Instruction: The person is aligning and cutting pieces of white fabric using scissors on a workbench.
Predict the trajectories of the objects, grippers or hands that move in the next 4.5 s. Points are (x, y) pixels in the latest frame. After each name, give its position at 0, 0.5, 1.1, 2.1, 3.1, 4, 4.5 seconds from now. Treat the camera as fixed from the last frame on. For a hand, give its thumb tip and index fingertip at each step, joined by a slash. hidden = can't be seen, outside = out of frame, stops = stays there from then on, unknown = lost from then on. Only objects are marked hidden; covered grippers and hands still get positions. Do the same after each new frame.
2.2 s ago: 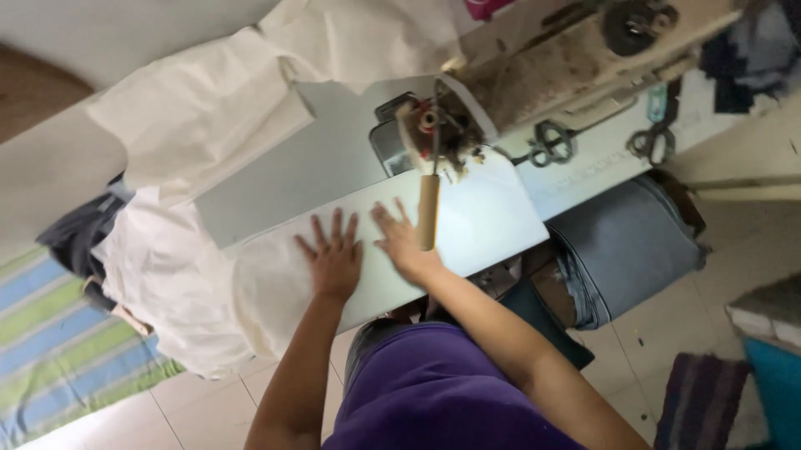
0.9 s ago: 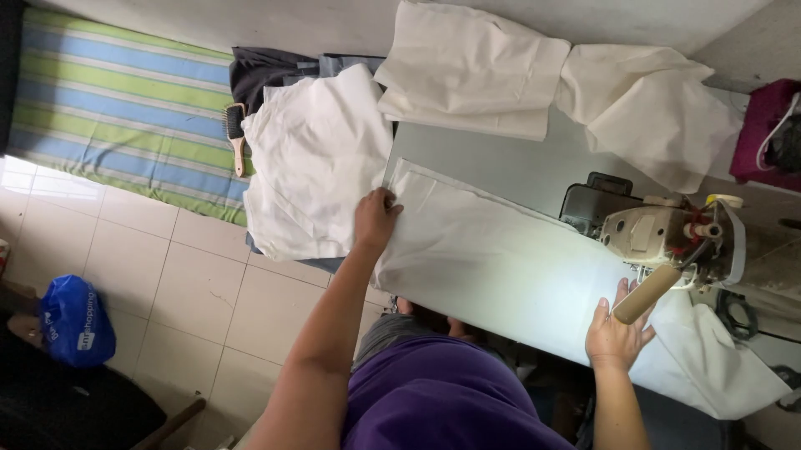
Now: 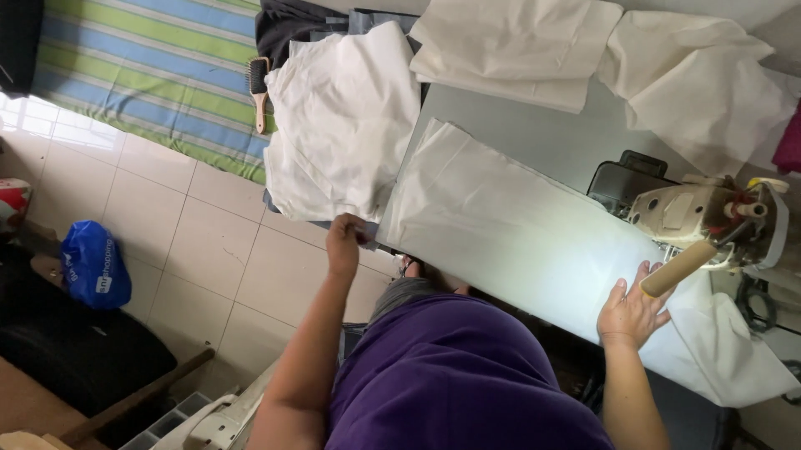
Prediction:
white fabric piece: (544, 244) (550, 242) (551, 242) (547, 244) (554, 242) (544, 244) (462, 200)
left hand: (354, 239)/(364, 226) (389, 229)/(388, 230) (396, 225)/(389, 229) (377, 227)/(373, 237) (451, 140)/(458, 129) (385, 189)/(372, 182) (265, 101)/(257, 105)
right hand: (625, 282)/(648, 264) (625, 282)/(651, 264) (628, 281)/(653, 263) (626, 280)/(652, 262) (627, 279)/(653, 261) (604, 263)/(626, 246) (515, 239)/(539, 212)

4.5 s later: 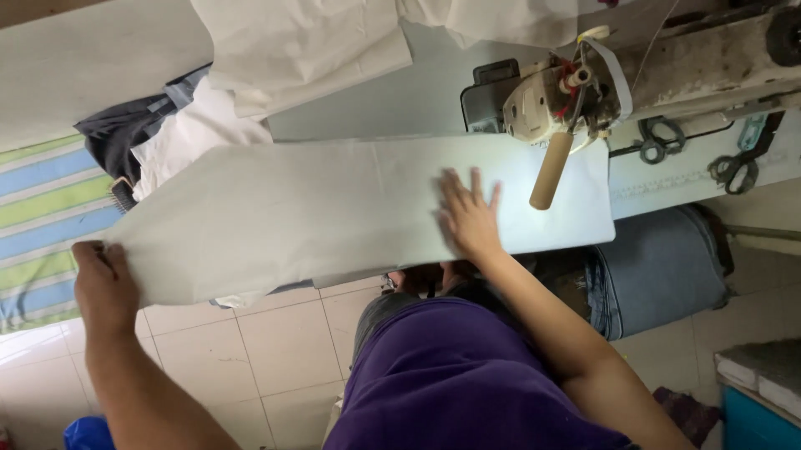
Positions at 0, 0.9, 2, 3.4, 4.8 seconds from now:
white fabric piece: (363, 210) (420, 193) (405, 183) (401, 165) (400, 168)
left hand: (112, 245)/(108, 251) (445, 284)/(472, 274) (370, 246)/(373, 245) (317, 238)/(320, 207) (309, 249)/(297, 230)
right hand: (433, 211)/(439, 175) (452, 202)/(454, 185) (454, 215)/(452, 205) (450, 205)/(448, 192) (455, 205)/(451, 191)

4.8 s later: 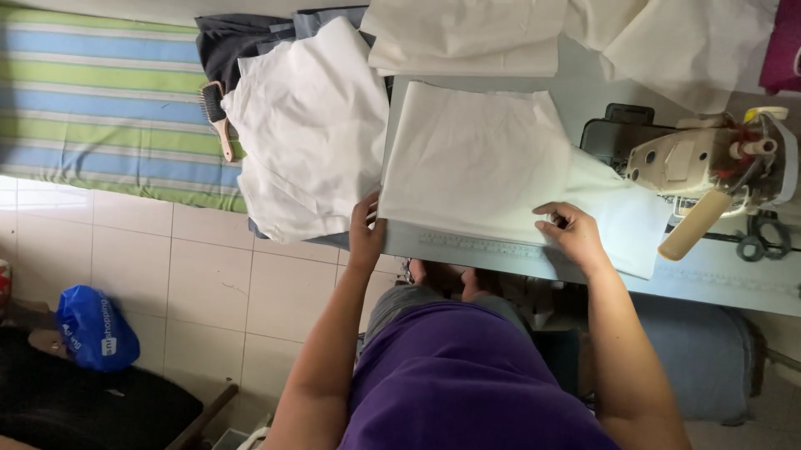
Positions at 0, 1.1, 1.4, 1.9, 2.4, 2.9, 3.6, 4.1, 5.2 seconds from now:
white fabric piece: (501, 172) (494, 206) (500, 211) (509, 198) (506, 198) (509, 199) (494, 201) (495, 200) (470, 173)
large tailor's scissors: (761, 239) (761, 239) (761, 239) (761, 239) (761, 239) (761, 239) (761, 239) (741, 242) (510, 289)
left hand: (382, 214)/(379, 193) (438, 220)/(426, 184) (440, 222)/(427, 185) (400, 247)/(382, 205) (382, 238)/(368, 214) (381, 241)/(387, 216) (423, 198)/(416, 164) (483, 216)/(493, 184) (485, 201)/(498, 175)
right hand: (537, 227)/(537, 213) (510, 205)/(518, 180) (586, 243)/(600, 218) (555, 247)/(549, 255) (530, 260)/(547, 253) (532, 266)/(539, 257) (554, 247)/(559, 227) (733, 265)/(737, 249) (494, 323)/(497, 327)

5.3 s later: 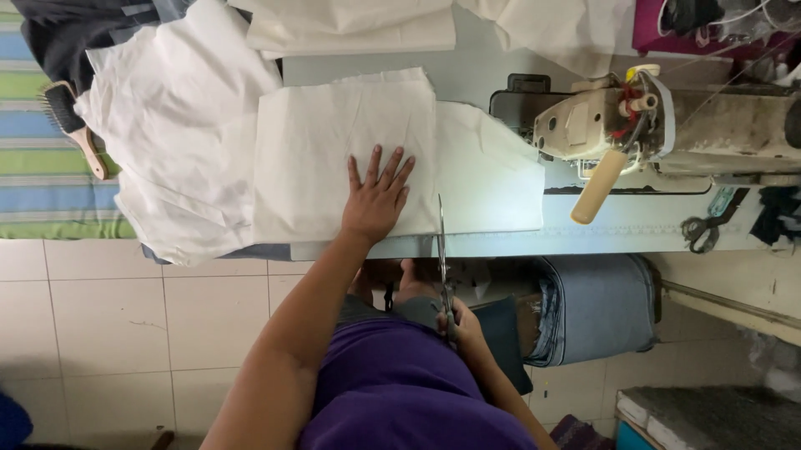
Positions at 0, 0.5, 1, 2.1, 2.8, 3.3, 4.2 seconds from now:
white fabric piece: (386, 159) (377, 169) (373, 178) (359, 181) (351, 184) (423, 148) (419, 146)
large tailor's scissors: (444, 273) (440, 256) (437, 237) (473, 226) (502, 276) (494, 299) (466, 279)
wide white fabric offcut: hidden hidden hidden (512, 190) outside (571, 2) hidden
left hand: (406, 188)/(413, 159) (406, 196)/(411, 165) (406, 203)/(407, 170) (448, 205)/(450, 173) (394, 106)/(375, 73) (457, 179)/(469, 145) (424, 184)/(418, 151)
right hand: (432, 309)/(438, 315) (424, 287)/(437, 297) (419, 266)/(431, 279) (457, 255)/(465, 261) (485, 315)/(488, 316) (490, 337)/(498, 338) (457, 320)/(465, 327)

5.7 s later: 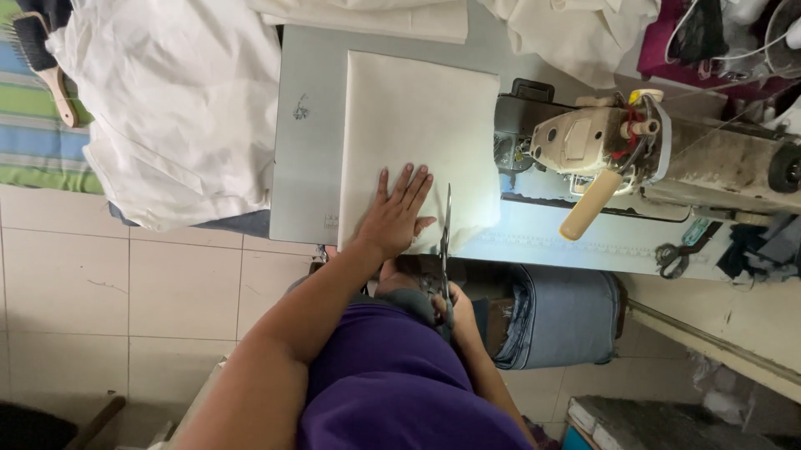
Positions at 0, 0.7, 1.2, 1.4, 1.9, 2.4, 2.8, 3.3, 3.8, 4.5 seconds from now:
white fabric piece: (417, 153) (415, 166) (411, 175) (413, 180) (409, 183) (405, 185) (401, 185) (398, 186) (373, 162) (381, 160)
large tailor's scissors: (446, 260) (443, 257) (441, 235) (444, 240) (442, 226) (441, 203) (446, 178) (448, 162) (463, 251) (484, 290)
left hand: (436, 218)/(431, 177) (436, 249)/(429, 190) (433, 240)/(427, 196) (429, 175)/(424, 141) (424, 171)/(418, 143) (427, 164)/(418, 123) (427, 164)/(417, 121) (427, 164)/(417, 121) (399, 144)/(411, 111) (358, 210)/(388, 187)
right hand: (429, 296)/(438, 303) (422, 290)/(435, 299) (423, 270)/(433, 281) (427, 269)/(437, 280) (420, 260)/(433, 273) (421, 235)/(435, 248) (428, 206)/(438, 223) (434, 189)/(439, 206) (446, 275)/(452, 278) (478, 331)/(466, 324)

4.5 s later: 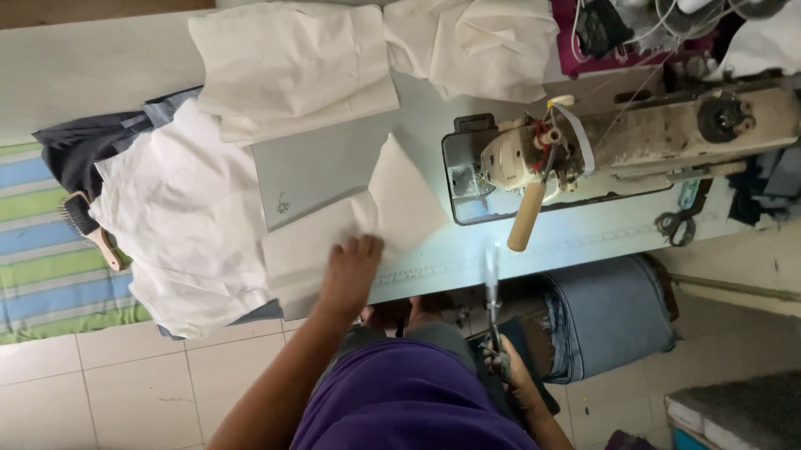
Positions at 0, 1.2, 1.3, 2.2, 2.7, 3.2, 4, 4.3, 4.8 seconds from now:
white fabric piece: (360, 225) (377, 229) (376, 228) (369, 219) (366, 225) (363, 222) stops
large tailor's scissors: (493, 312) (467, 312) (462, 303) (457, 296) (465, 290) (460, 291) (458, 283) (448, 269) (446, 266)
left hand: (353, 273)/(372, 246) (407, 259)/(402, 251) (401, 250)/(400, 225) (409, 233)/(411, 204) (413, 243)/(409, 210) (407, 235)/(407, 207) (405, 233)/(403, 203) (406, 237)/(404, 206) (405, 240)/(403, 209)
right hand: (496, 354)/(488, 349) (505, 349)/(467, 356) (504, 337)/(464, 345) (481, 328)/(462, 332) (502, 328)/(465, 337) (500, 327)/(457, 334) (496, 313)/(455, 322) (487, 303)/(448, 313) (483, 300)/(444, 311)

